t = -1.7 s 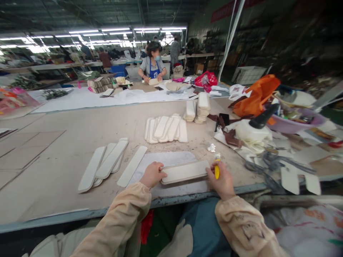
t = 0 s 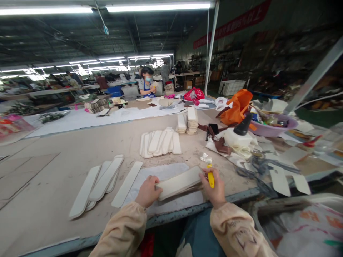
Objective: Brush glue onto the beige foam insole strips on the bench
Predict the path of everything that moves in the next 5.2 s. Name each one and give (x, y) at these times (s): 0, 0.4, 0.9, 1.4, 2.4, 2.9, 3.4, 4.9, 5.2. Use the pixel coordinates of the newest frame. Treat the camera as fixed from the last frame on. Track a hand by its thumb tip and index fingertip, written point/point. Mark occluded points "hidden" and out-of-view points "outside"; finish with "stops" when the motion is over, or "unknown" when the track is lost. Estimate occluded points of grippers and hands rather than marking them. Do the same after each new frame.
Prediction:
yellow glue brush: (211, 177) (220, 168) (215, 209) (241, 220) (247, 218) (229, 212) (210, 195) (206, 185) (210, 182)
white foam insole strip: (180, 183) (183, 205) outside outside outside (203, 256) (163, 232) hidden hidden
beige insole strip: hidden (177, 193) (177, 193) (177, 193) (177, 193) (177, 193) (177, 193) (174, 183) (167, 184)
left hand: (158, 189)/(158, 185) (168, 232)/(175, 219) outside outside outside outside outside/(156, 256) (165, 200)/(159, 178) (163, 200)/(155, 176)
right hand: (202, 175)/(206, 173) (203, 166)/(214, 163) (195, 208)/(208, 202) (219, 217)/(229, 211) (229, 214)/(238, 211) (211, 209)/(221, 203) (198, 198)/(206, 190) (198, 188)/(201, 179) (204, 183)/(200, 175)

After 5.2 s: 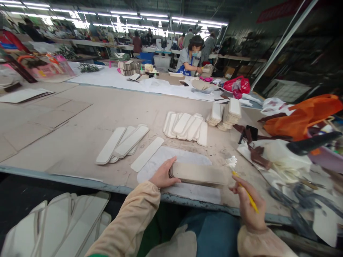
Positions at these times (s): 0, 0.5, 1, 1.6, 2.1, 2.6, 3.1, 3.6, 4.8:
yellow glue brush: (245, 191) (207, 175) (198, 168) (240, 175) (212, 175) (232, 181) (220, 179) (201, 178) (224, 177)
right hand: (236, 188)/(232, 179) (201, 174)/(201, 172) (192, 165)/(193, 168) (232, 171)/(233, 173) (206, 171)/(206, 173) (225, 179)/(225, 176) (212, 177)/(211, 175) (197, 175)/(195, 174) (217, 173)/(217, 175)

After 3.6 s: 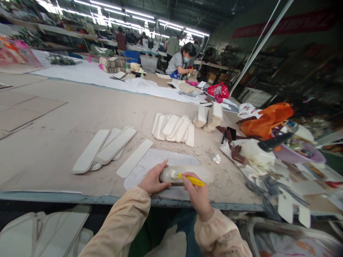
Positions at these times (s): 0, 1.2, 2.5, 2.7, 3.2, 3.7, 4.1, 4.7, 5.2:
yellow glue brush: (190, 179) (211, 176) (208, 191) (215, 189) (208, 184) (227, 187) (215, 188) (231, 207) (229, 208)
left hand: (169, 185)/(168, 160) (170, 186)/(169, 161) (169, 184)/(168, 161) (169, 183)/(168, 161) (169, 183)/(168, 161) (168, 184)/(169, 163) (169, 185)/(170, 165) (151, 163)/(148, 154) (140, 161)/(136, 161)
right hand: (187, 177)/(185, 176) (205, 173)/(205, 175) (205, 187)/(202, 183) (209, 187)/(206, 181) (206, 182)/(204, 179) (221, 181)/(217, 181) (211, 184)/(207, 183) (227, 206)/(224, 197) (223, 207)/(222, 200)

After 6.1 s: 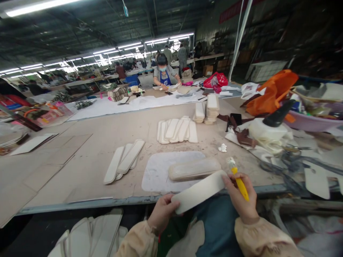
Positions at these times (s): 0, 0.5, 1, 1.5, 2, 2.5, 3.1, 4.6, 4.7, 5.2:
yellow glue brush: (240, 183) (228, 162) (225, 163) (223, 163) (202, 169) (222, 166) (235, 161) (264, 180) (264, 179) (260, 180)
white foam insole strip: (198, 191) (195, 166) (194, 166) (193, 167) (193, 167) (194, 167) (197, 165) (232, 221) (233, 219) (233, 219)
beige insole strip: (195, 168) (195, 168) (195, 168) (195, 168) (195, 168) (194, 169) (198, 167) (233, 224) (234, 222) (233, 221)
left hand: (179, 200)/(181, 200) (174, 167)/(174, 171) (174, 167)/(173, 170) (173, 167)/(172, 164) (173, 167)/(173, 165) (173, 167)/(173, 165) (177, 167)/(174, 168) (222, 241)/(231, 245) (226, 250)/(232, 243) (229, 251)/(233, 248)
right hand: (224, 179)/(233, 178) (217, 160)/(222, 159) (215, 161)/(220, 159) (214, 162)/(218, 160) (198, 173)/(197, 169) (214, 168)/(216, 165) (223, 159)/(231, 158) (240, 175)/(253, 174) stops

